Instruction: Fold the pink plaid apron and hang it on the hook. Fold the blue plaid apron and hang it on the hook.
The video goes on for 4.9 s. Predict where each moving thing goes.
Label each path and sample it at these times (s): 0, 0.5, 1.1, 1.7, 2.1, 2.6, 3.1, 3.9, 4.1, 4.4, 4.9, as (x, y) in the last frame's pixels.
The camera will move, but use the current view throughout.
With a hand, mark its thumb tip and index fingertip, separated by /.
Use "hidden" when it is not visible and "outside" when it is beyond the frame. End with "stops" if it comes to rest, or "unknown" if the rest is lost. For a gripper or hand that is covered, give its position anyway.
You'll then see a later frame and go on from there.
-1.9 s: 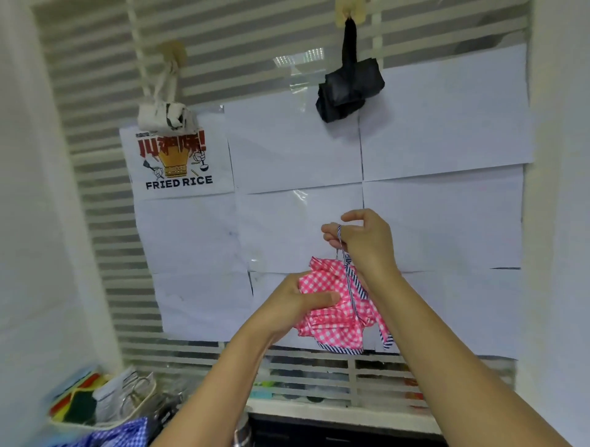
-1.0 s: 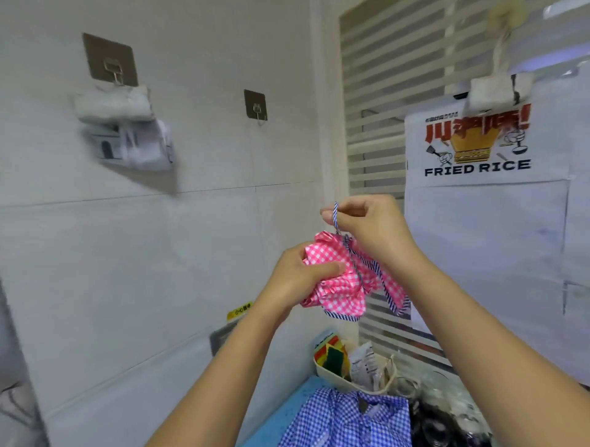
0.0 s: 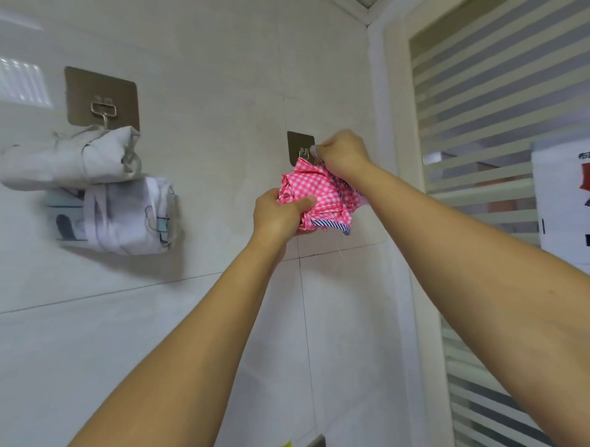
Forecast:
pink plaid apron: (318, 196) (311, 213) (312, 229) (315, 226) hidden hidden hidden hidden hidden hidden hidden
left hand: (313, 199)/(300, 194) (303, 217)/(291, 211) (306, 226)/(287, 229) outside outside outside outside unknown
right hand: (315, 148)/(327, 165) (311, 172)/(311, 176) (342, 198)/(340, 196) (415, 444)/(419, 439) outside outside outside unknown

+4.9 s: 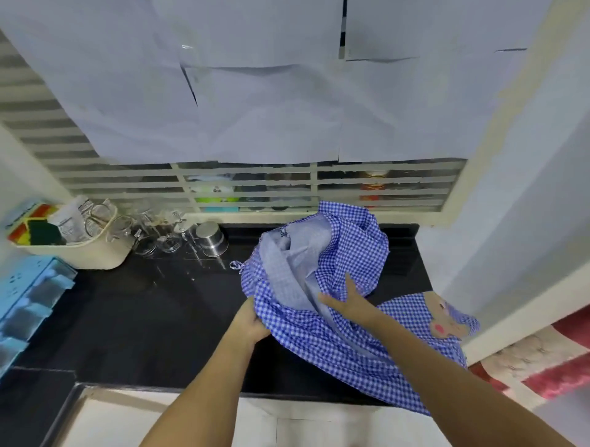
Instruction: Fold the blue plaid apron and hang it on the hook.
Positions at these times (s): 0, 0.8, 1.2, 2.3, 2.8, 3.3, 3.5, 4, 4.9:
blue plaid apron: (332, 309) (292, 313) (304, 317) (293, 327) (302, 313) (292, 322) (253, 310) (163, 304) (196, 311)
left hand: (274, 287)/(292, 286) (210, 317)/(207, 322) (243, 319)/(244, 303) (241, 311)/(219, 282) (227, 304)/(219, 305) (226, 316)/(218, 315) (198, 297)/(195, 297) (70, 302)/(66, 308) (129, 362)/(88, 341)
right hand: (317, 293)/(347, 272) (314, 287)/(331, 278) (339, 325)/(330, 319) (323, 269)/(317, 257) (351, 220)/(349, 215) (284, 273)/(287, 260) (237, 236)/(233, 242) (111, 220)/(97, 201) (178, 343)/(175, 302)

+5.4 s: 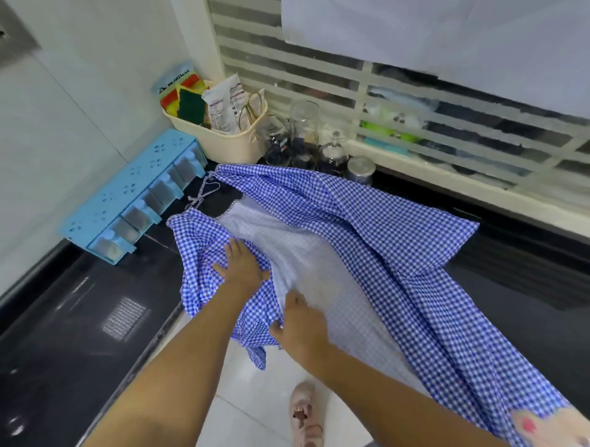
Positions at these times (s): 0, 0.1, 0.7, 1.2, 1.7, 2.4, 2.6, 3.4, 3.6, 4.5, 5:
blue plaid apron: (350, 281) (351, 283) (364, 300) (389, 311) (378, 309) (422, 295) (424, 298) (415, 320) (406, 315) (409, 314) (424, 314)
left hand: (270, 270)/(232, 241) (280, 273)/(242, 242) (305, 282)/(245, 244) (411, 351)/(391, 292) (394, 316)/(384, 281) (437, 289)/(424, 251) (420, 285)/(430, 246) (431, 366)/(450, 318) (433, 359)/(443, 316) (429, 355)/(437, 309) (400, 332)/(392, 286)
right hand: (268, 356)/(287, 327) (272, 346)/(290, 321) (404, 354)/(403, 354) (422, 347)/(432, 358) outside outside (573, 382)/(581, 365) (542, 304)/(567, 291) (525, 291)/(541, 291) (554, 265)/(574, 255) (426, 337)/(430, 314)

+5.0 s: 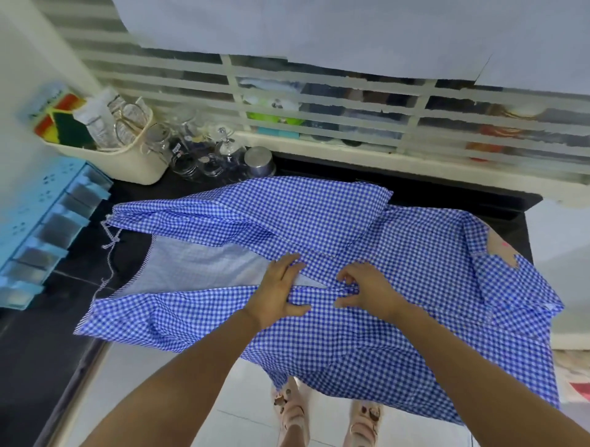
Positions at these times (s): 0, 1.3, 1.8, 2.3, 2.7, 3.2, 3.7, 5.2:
blue plaid apron: (332, 286) (308, 276) (291, 275) (293, 275) (282, 279) (238, 294) (252, 294) (244, 268)
left hand: (312, 307)/(302, 266) (169, 262)/(168, 254) (194, 272)/(170, 243) (175, 263)/(169, 256) (170, 258)/(175, 258) (126, 228)/(171, 247) (155, 249)/(166, 262) (163, 281)/(163, 285)
right hand: (333, 306)/(338, 284) (240, 268)/(236, 246) (245, 271)/(247, 276) (279, 259)/(289, 230) (260, 219)/(275, 221) (107, 304)/(127, 320) (230, 247)/(239, 227) (171, 256)/(147, 241)

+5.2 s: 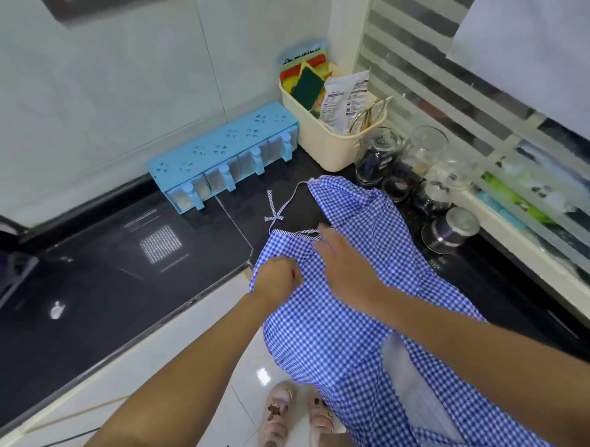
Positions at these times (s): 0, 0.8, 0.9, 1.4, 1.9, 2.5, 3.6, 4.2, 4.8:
blue plaid apron: (387, 327) (384, 333) (381, 331) (368, 345) (371, 353) (374, 362) (401, 340) (409, 355) (399, 342)
left hand: (298, 274)/(294, 275) (261, 317)/(255, 312) (255, 313)/(256, 312) (223, 346)/(225, 341) (200, 369)/(209, 361) (230, 332)/(238, 355) (271, 356)/(276, 331) (277, 289)/(293, 303) (327, 236)/(341, 253)
right hand: (327, 263)/(315, 235) (338, 289)/(343, 253) (337, 298)/(323, 264) (329, 278)/(331, 281) (290, 334)/(297, 284) (296, 312)/(280, 296) (309, 369)/(294, 332) (309, 359)/(312, 318) (412, 259)/(414, 251)

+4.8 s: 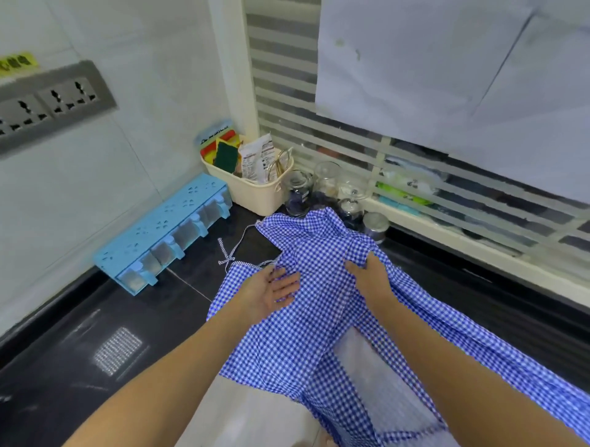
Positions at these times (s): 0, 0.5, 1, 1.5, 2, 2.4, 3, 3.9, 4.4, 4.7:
blue plaid apron: (360, 332) (393, 356) (411, 376) (409, 378) (414, 379) (421, 388) (410, 362) (409, 338) (406, 341) (408, 348)
left hand: (275, 265)/(290, 274) (338, 352)/(328, 295) (339, 371)/(339, 357) (362, 319)/(347, 317) (390, 341)/(376, 315) (414, 373)/(384, 317) (381, 323)/(351, 284) (349, 289)/(334, 278) (274, 334)/(276, 349) (245, 339)/(241, 336)
right hand: (346, 260)/(346, 254) (382, 375)/(404, 381) (368, 397)/(383, 409) outside outside outside (577, 440)/(580, 406) outside/(458, 426) outside outside

